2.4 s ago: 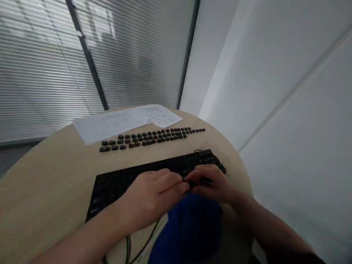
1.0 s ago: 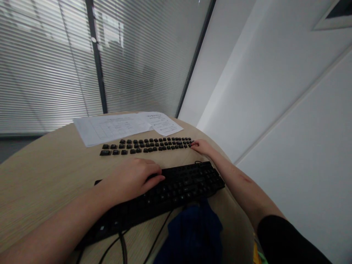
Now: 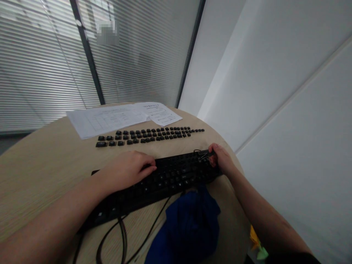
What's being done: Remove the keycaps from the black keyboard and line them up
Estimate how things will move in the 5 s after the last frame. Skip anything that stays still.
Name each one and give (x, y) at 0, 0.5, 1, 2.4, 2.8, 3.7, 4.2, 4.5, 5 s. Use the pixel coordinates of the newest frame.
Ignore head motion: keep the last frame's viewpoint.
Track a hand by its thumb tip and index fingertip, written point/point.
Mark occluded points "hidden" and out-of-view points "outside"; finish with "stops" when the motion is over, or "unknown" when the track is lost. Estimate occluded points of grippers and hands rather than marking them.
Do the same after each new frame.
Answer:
wire keycap puller with black handle: (211, 153) (208, 154) (207, 153) (185, 153) (180, 160) (186, 166) (204, 127) (207, 127) (211, 126)
black keycap: hidden hidden hidden hidden hidden (173, 168) (193, 129) (193, 133) (192, 134)
left hand: (155, 167)/(152, 171) (152, 172)/(152, 173) (152, 172)/(151, 173) (167, 175)/(175, 168) (166, 180)/(171, 178) (167, 171)/(174, 166) (157, 161)/(161, 158) (156, 161)/(158, 165) (156, 161)/(158, 165)
right hand: (211, 144)/(210, 152) (206, 144)/(208, 154) (203, 144)/(206, 152) (181, 144)/(184, 154) (178, 149)/(179, 159) (170, 173)/(169, 172) (194, 132)/(195, 131) (194, 136)/(194, 136) (192, 136)/(191, 135)

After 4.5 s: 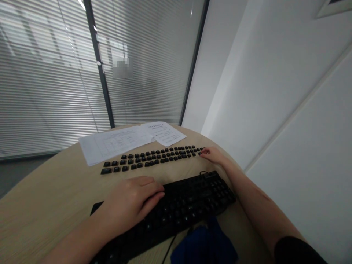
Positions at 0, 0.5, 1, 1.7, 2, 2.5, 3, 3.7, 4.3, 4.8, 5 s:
wire keycap puller with black handle: (213, 147) (218, 146) (223, 144) (226, 159) (224, 160) (220, 175) (219, 174) (219, 174) (226, 171) (204, 200) (202, 202)
left hand: (162, 192)/(164, 196) (161, 192)/(164, 195) (155, 188)/(154, 192) (153, 189)/(149, 194) (154, 192)/(151, 197) (153, 194)/(153, 190) (154, 194)/(154, 190) (155, 195)/(154, 190) (154, 195)/(154, 191) (185, 221)/(189, 217) (188, 223)/(190, 219)
right hand: (201, 156)/(200, 155) (199, 156)/(197, 154) (229, 134)/(216, 141) (230, 156)/(224, 155) (225, 159)/(219, 157) (217, 170)/(217, 172) (215, 169)/(217, 172) (215, 177)/(217, 182) (224, 166)/(226, 168) (203, 195)/(204, 196) (201, 196)/(201, 196)

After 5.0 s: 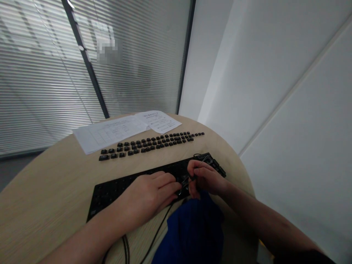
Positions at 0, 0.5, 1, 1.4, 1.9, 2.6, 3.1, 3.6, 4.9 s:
wire keycap puller with black handle: (192, 177) (202, 171) (196, 182) (211, 147) hidden hidden (216, 147) (218, 155) (217, 155)
black keycap: hidden hidden (183, 192) (200, 147) (196, 138) stops
left hand: (178, 193)/(181, 191) (174, 188)/(176, 183) (181, 194)/(183, 190) (164, 179)/(167, 170) (153, 171)/(152, 176) (154, 172)/(151, 177) (153, 175)/(154, 174) (153, 178)/(155, 173) (152, 177)/(155, 172)
right hand: (191, 172)/(192, 173) (201, 152)/(198, 174) (183, 198)/(178, 189) (200, 151)/(198, 147) (198, 140)/(197, 139) (201, 132)/(201, 135) (218, 145)/(217, 145) (215, 147)/(214, 152) (214, 150)/(212, 156)

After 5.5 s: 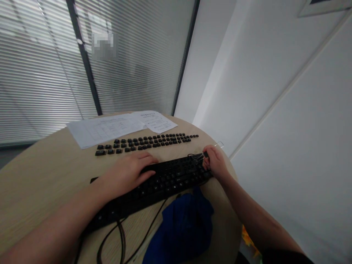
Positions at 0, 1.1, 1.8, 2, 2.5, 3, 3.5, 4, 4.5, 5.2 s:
wire keycap puller with black handle: (206, 154) (183, 174) (203, 148) (204, 133) hidden hidden hidden hidden hidden hidden
black keycap: hidden hidden (193, 147) (197, 135) (193, 138) stops
left hand: (154, 171)/(158, 166) (168, 178)/(169, 175) (167, 183)/(169, 167) (157, 173)/(159, 158) (156, 174)/(158, 160) (157, 174)/(159, 161) stops
right hand: (205, 147)/(204, 152) (174, 163)/(175, 174) (192, 149)/(188, 147) (199, 137)/(197, 135) (193, 139)/(192, 138) (193, 141)/(192, 139) (191, 140)/(189, 139) (197, 132)/(196, 134) (193, 140)/(191, 139) (195, 137)/(193, 137)

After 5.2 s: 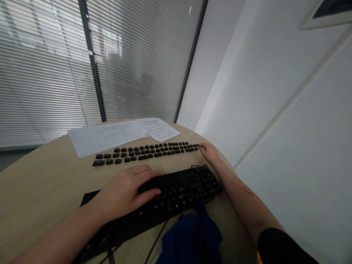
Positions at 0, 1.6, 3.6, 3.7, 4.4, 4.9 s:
wire keycap puller with black handle: hidden (218, 165) (221, 165) (221, 165) (184, 178) (184, 187)
left hand: (159, 188)/(162, 177) (156, 200)/(161, 181) (155, 198)/(160, 181) (155, 198)/(160, 181) (166, 197)/(171, 193) (170, 210)/(172, 212)
right hand: (200, 147)/(198, 146) (215, 161)/(213, 166) (220, 161)/(215, 165) (221, 160)/(218, 164) (181, 167)/(180, 175) (181, 168)/(179, 187)

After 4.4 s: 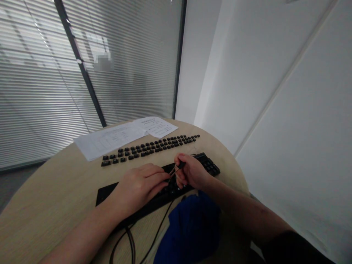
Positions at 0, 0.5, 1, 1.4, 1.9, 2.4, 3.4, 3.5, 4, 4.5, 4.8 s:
wire keycap puller with black handle: (180, 165) (181, 172) (184, 177) (185, 174) (183, 171) (184, 175) hidden hidden hidden hidden hidden
black keycap: hidden hidden hidden hidden (167, 175) (172, 178) (199, 140) stops
left hand: (166, 181)/(171, 178) (170, 192)/(172, 194) (174, 199)/(174, 202) (173, 196)/(174, 199) (164, 176)/(167, 174) (166, 177)/(171, 169) (149, 179)/(154, 175) stops
right hand: (176, 156)/(177, 163) (177, 157)/(177, 173) (176, 159)/(178, 178) (178, 157)/(180, 175) (172, 175)/(168, 174) (170, 186)/(169, 177) (199, 142)/(199, 139) stops

